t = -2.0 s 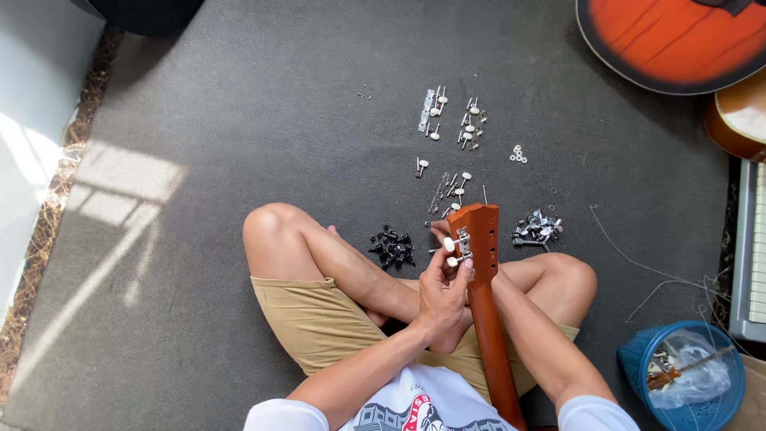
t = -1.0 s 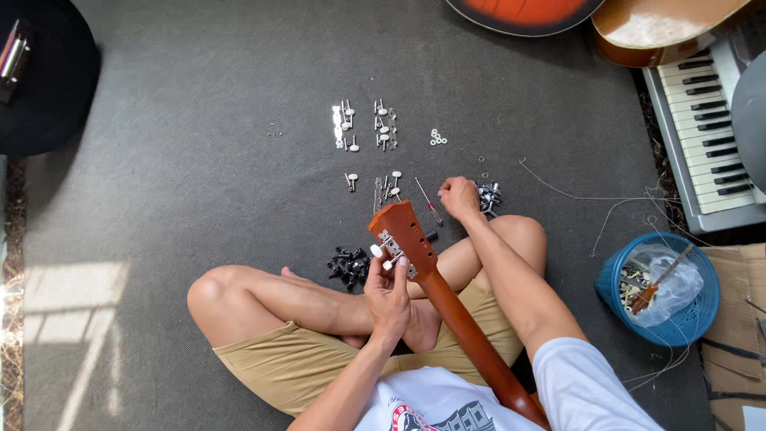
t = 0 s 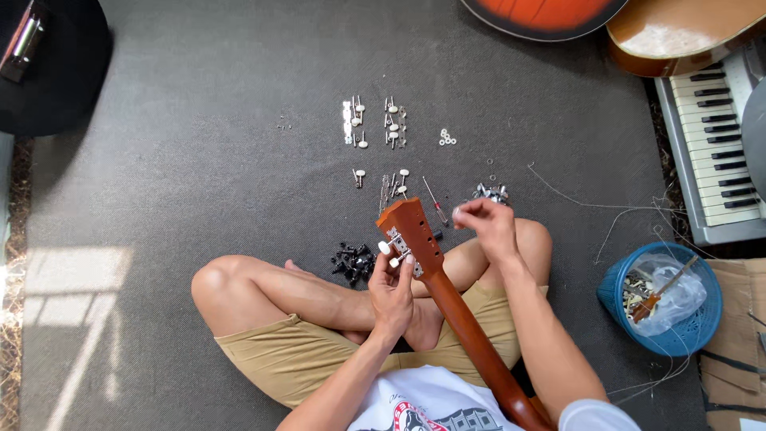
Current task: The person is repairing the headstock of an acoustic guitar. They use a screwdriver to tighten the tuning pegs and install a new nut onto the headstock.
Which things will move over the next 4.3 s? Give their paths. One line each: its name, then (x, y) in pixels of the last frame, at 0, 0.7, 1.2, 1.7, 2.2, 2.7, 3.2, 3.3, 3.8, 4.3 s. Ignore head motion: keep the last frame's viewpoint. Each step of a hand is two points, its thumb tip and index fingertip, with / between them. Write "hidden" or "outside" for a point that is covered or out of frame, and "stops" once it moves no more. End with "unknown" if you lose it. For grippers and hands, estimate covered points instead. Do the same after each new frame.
brown acoustic guitar: (457, 311) (465, 333) (416, 231) (414, 231) (463, 336) (459, 316) (459, 313) (459, 311) (467, 330) (465, 331)
right hand: (455, 216)/(458, 209) (417, 255)/(417, 257) (412, 259)/(409, 262) (413, 259)/(414, 259) (417, 261)/(413, 258) (452, 193)/(450, 194) (447, 199)/(447, 197) (445, 201)/(446, 197) (423, 262)/(420, 256) (416, 261)/(414, 258)

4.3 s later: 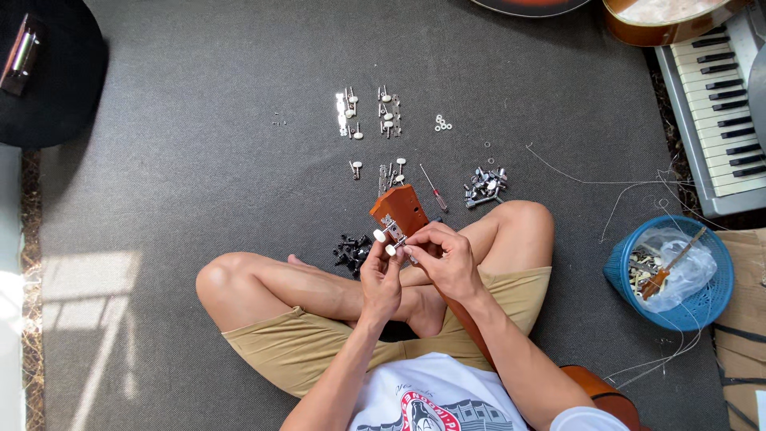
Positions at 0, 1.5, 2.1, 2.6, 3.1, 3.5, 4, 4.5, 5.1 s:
brown acoustic guitar: (462, 314) (455, 302) (458, 302) (458, 298) (462, 302) (460, 303) (476, 334) stops
black-handled screwdriver: hidden hidden hidden hidden (462, 240) (448, 242) (423, 255) (419, 259) (415, 264)
right hand: (409, 246)/(407, 243) (399, 253)/(395, 213) (435, 193)/(418, 205) (420, 224)/(419, 217) (466, 239)/(458, 230) (457, 243)/(449, 236) (430, 271)/(426, 259) (432, 274)/(429, 264) (412, 281)/(432, 273)

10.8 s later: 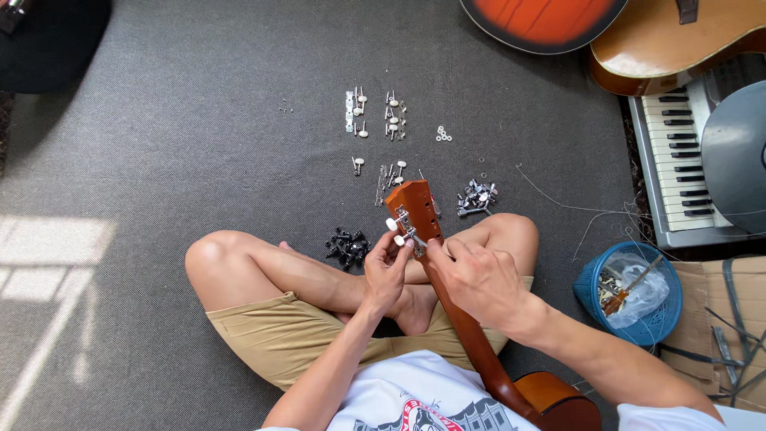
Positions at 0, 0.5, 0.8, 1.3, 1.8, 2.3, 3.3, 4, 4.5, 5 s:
brown acoustic guitar: (464, 321) (463, 320) (461, 317) (463, 320) (463, 319) (460, 317) (445, 289) (449, 299) (449, 299) (462, 323)
black-handled screwdriver: (426, 248) (417, 249) (417, 250) (413, 248) (413, 248) (415, 249) hidden hidden (437, 215) (437, 215)
tuning peg with white button: (359, 163) (359, 163) (359, 163) (359, 163) (359, 163) (359, 163) (359, 163) (359, 162) (360, 181) (420, 254)
left hand: (411, 242)/(408, 228) (412, 243)/(412, 227) (411, 242)/(410, 229) (411, 242)/(411, 230) (412, 243)/(410, 230) (414, 242)/(412, 226) (405, 247)/(411, 238) (358, 169)/(357, 161) (360, 178)/(356, 177) (423, 256)/(419, 250)
right hand: (437, 257)/(435, 248) (445, 265)/(428, 250) (451, 262)/(427, 247) (435, 267)/(427, 254) (436, 259)/(424, 249) (443, 262)/(423, 245) (420, 228)/(417, 225) (421, 212)/(418, 208) (446, 203)/(443, 198) (435, 254)/(434, 244)

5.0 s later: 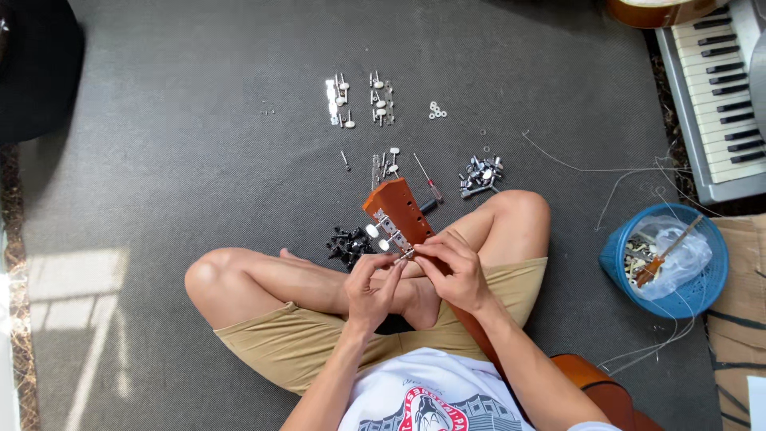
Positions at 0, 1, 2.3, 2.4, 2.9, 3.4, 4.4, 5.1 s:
brown acoustic guitar: (464, 318) (459, 310) (453, 285) (453, 285) (453, 285) (453, 285) (453, 285) (455, 291)
left hand: (403, 262)/(398, 256) (401, 251)/(394, 248) (340, 163)/(338, 165) (352, 159)/(339, 164) (344, 161)/(339, 164) (338, 171)/(325, 167) (346, 168)/(343, 164) (396, 207)/(401, 212)
right hand: (417, 257)/(414, 248) (410, 242)/(409, 240) (462, 220)/(459, 216) (463, 218)/(458, 213) (460, 211)/(456, 209) (458, 210)/(454, 208) (457, 211)/(452, 209) (420, 216)/(416, 211)

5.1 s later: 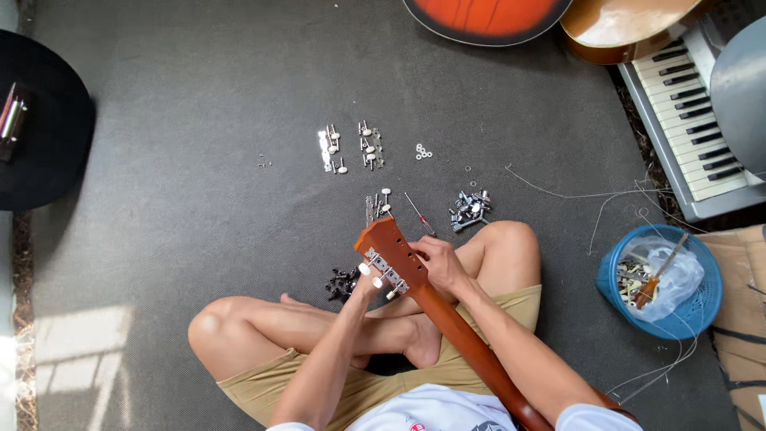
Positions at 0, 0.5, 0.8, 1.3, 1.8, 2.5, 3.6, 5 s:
brown acoustic guitar: (452, 326) (446, 321) (448, 321) (453, 324) (454, 329) (461, 334) (460, 334) (397, 255)
left hand: (391, 244)/(396, 249) (381, 251)/(386, 255) (360, 272)/(365, 267) (390, 277)/(394, 275) (383, 284)/(387, 294) (399, 274)/(399, 268) (389, 283)/(395, 280) (399, 293)/(393, 274)
right hand: (411, 254)/(407, 249) (411, 227)/(410, 223) (415, 223)/(414, 220) (432, 246)/(429, 237) (433, 263)/(431, 257) (433, 261)/(431, 256) (438, 272)/(441, 263) (403, 284)/(405, 286)

